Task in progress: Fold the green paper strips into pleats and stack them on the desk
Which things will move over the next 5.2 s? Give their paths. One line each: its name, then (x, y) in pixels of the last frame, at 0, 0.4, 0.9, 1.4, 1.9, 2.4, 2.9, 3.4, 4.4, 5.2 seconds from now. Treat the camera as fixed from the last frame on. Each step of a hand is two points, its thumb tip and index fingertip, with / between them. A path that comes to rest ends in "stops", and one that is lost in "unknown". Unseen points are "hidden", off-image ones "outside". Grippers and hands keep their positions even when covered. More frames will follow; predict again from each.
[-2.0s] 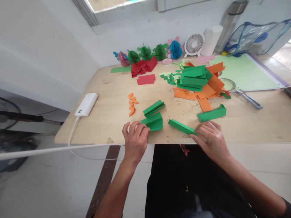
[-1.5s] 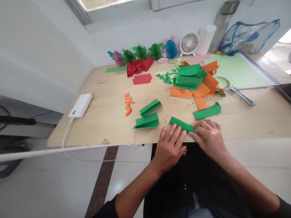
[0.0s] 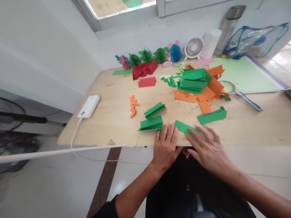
green paper strip: (186, 128) (192, 129) (190, 115) (189, 103) stops
green paper strip: (151, 122) (151, 122) (153, 122) (179, 128) (188, 132) (188, 131) (189, 132) (188, 129) (187, 118) (191, 112)
green paper strip: (151, 127) (151, 127) (151, 127) (151, 127) (151, 127) (151, 127) (151, 127) (151, 127) (150, 125) (177, 133)
green paper strip: (212, 116) (212, 116) (214, 116) (213, 117) (213, 117) (213, 117) (213, 117) (213, 117) (219, 118) (212, 117)
left hand: (183, 145)/(177, 129) (178, 146)/(175, 130) (149, 128)/(151, 124) (174, 135)/(178, 135) (188, 150)/(191, 140) (191, 150)/(191, 136) (184, 147)/(179, 131) (179, 145)/(176, 130) (145, 131)/(150, 127) (172, 136)/(176, 131)
right hand: (187, 149)/(185, 136) (203, 153)/(199, 140) (199, 134)/(196, 124) (199, 140)/(195, 129) (195, 135)/(194, 132) (196, 133)/(195, 126) (199, 150)/(194, 138) (182, 146)/(179, 134) (195, 124)/(191, 122) (187, 137)/(184, 132)

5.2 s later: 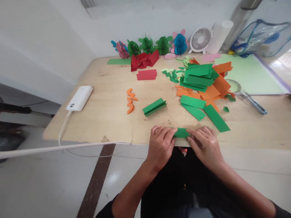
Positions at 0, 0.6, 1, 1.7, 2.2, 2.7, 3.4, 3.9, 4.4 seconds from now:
green paper strip: (179, 133) (178, 132) (177, 132) (176, 132) (177, 132) (177, 133) (200, 126) (204, 105) (205, 108)
green paper strip: (217, 118) (217, 118) (217, 118) (217, 118) (217, 118) (217, 118) (221, 117) (219, 104) (226, 107)
left hand: (174, 137)/(178, 131) (169, 137)/(172, 129) (177, 145)/(182, 137) (185, 151)/(183, 136) (181, 151)/(178, 136) (167, 151)/(164, 136) (154, 127)/(155, 115) (153, 113)/(154, 107) (155, 114)/(157, 118)
right hand: (190, 137)/(186, 133) (187, 135)/(191, 140) (184, 130)/(191, 137) (185, 128)/(194, 132) (189, 148)/(186, 137) (186, 138)/(184, 128) (207, 128)/(209, 130) (212, 103)/(212, 103) (215, 124)/(212, 119)

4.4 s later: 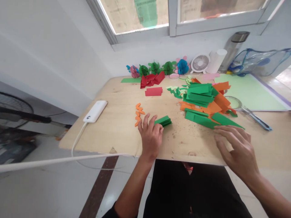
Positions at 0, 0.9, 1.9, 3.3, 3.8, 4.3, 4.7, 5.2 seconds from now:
green paper strip: (162, 121) (186, 149) (186, 149) (187, 149) (188, 142) (204, 111) stops
green paper strip: hidden (161, 130) (161, 130) (161, 130) (161, 130) (163, 133) (164, 132) (176, 142)
left hand: (160, 127)/(162, 131) (179, 156)/(182, 152) (188, 167)/(190, 153) (174, 165)/(174, 151) (162, 144)/(162, 138) (160, 138)/(164, 142) (166, 140)/(168, 145) (164, 137)/(163, 131)
right hand: (216, 138)/(213, 134) (194, 156)/(193, 159) (194, 148)/(193, 141) (203, 160)/(199, 147) (196, 141)/(199, 143) (192, 143)/(189, 138) (177, 138)/(174, 134) (188, 144)/(186, 147)

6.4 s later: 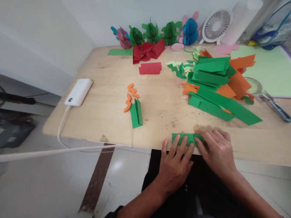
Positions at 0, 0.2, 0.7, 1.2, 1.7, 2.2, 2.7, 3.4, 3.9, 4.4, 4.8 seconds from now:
green paper strip: (187, 139) (187, 139) (187, 138) (188, 140) (188, 130) (208, 87) stops
green paper strip: (136, 113) (136, 113) (136, 113) (136, 113) (136, 113) (161, 122) (167, 126) (167, 125) (167, 125) (166, 126) (172, 126)
left hand: (192, 160)/(193, 146) (191, 159)/(193, 146) (191, 158)/(193, 145) (174, 159)/(174, 144) (139, 132)/(136, 124) (149, 136)/(152, 137) (161, 141)/(160, 136) (158, 138)/(159, 138) (157, 138)/(159, 139) (155, 137)/(158, 137) (171, 130)/(173, 133)
right hand: (197, 138)/(196, 135) (196, 137)/(196, 134) (198, 157)/(194, 144) (208, 156)/(204, 142) (199, 132)/(201, 133) (180, 133)/(176, 126) (183, 129)/(178, 121) (184, 124)/(181, 121) (184, 124)/(181, 122) (184, 128)/(183, 131) (183, 134)/(182, 137)

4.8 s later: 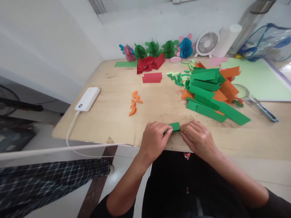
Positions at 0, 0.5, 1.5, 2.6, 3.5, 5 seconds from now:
green paper strip: (172, 127) (174, 126) (175, 129) (183, 132) (194, 144) (205, 139)
green paper strip: hidden hidden (175, 127) (182, 130) (171, 128) (171, 128)
green paper strip: hidden hidden (174, 127) (156, 117) stops
left hand: (171, 129)/(174, 132) (176, 129)/(179, 129) (157, 132)/(163, 131) (167, 136)/(170, 137) (180, 148)/(184, 150) (206, 162)/(208, 146)
right hand: (182, 132)/(181, 135) (185, 131)/(184, 135) (194, 131)/(193, 132) (202, 140)/(200, 136) (206, 150)/(202, 145) (217, 142)/(216, 134)

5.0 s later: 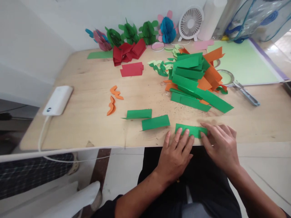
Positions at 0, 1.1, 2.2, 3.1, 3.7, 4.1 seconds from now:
green paper strip: (191, 131) (190, 130) (197, 107) (185, 100) stops
left hand: (192, 154)/(193, 138) (180, 150)/(178, 134) (166, 150)/(172, 141) (150, 131)/(153, 132) stops
right hand: (202, 134)/(200, 125) (182, 148)/(180, 136) (200, 111)/(198, 106) (171, 126)/(167, 126) (170, 130)/(169, 128) (170, 131)/(169, 130)

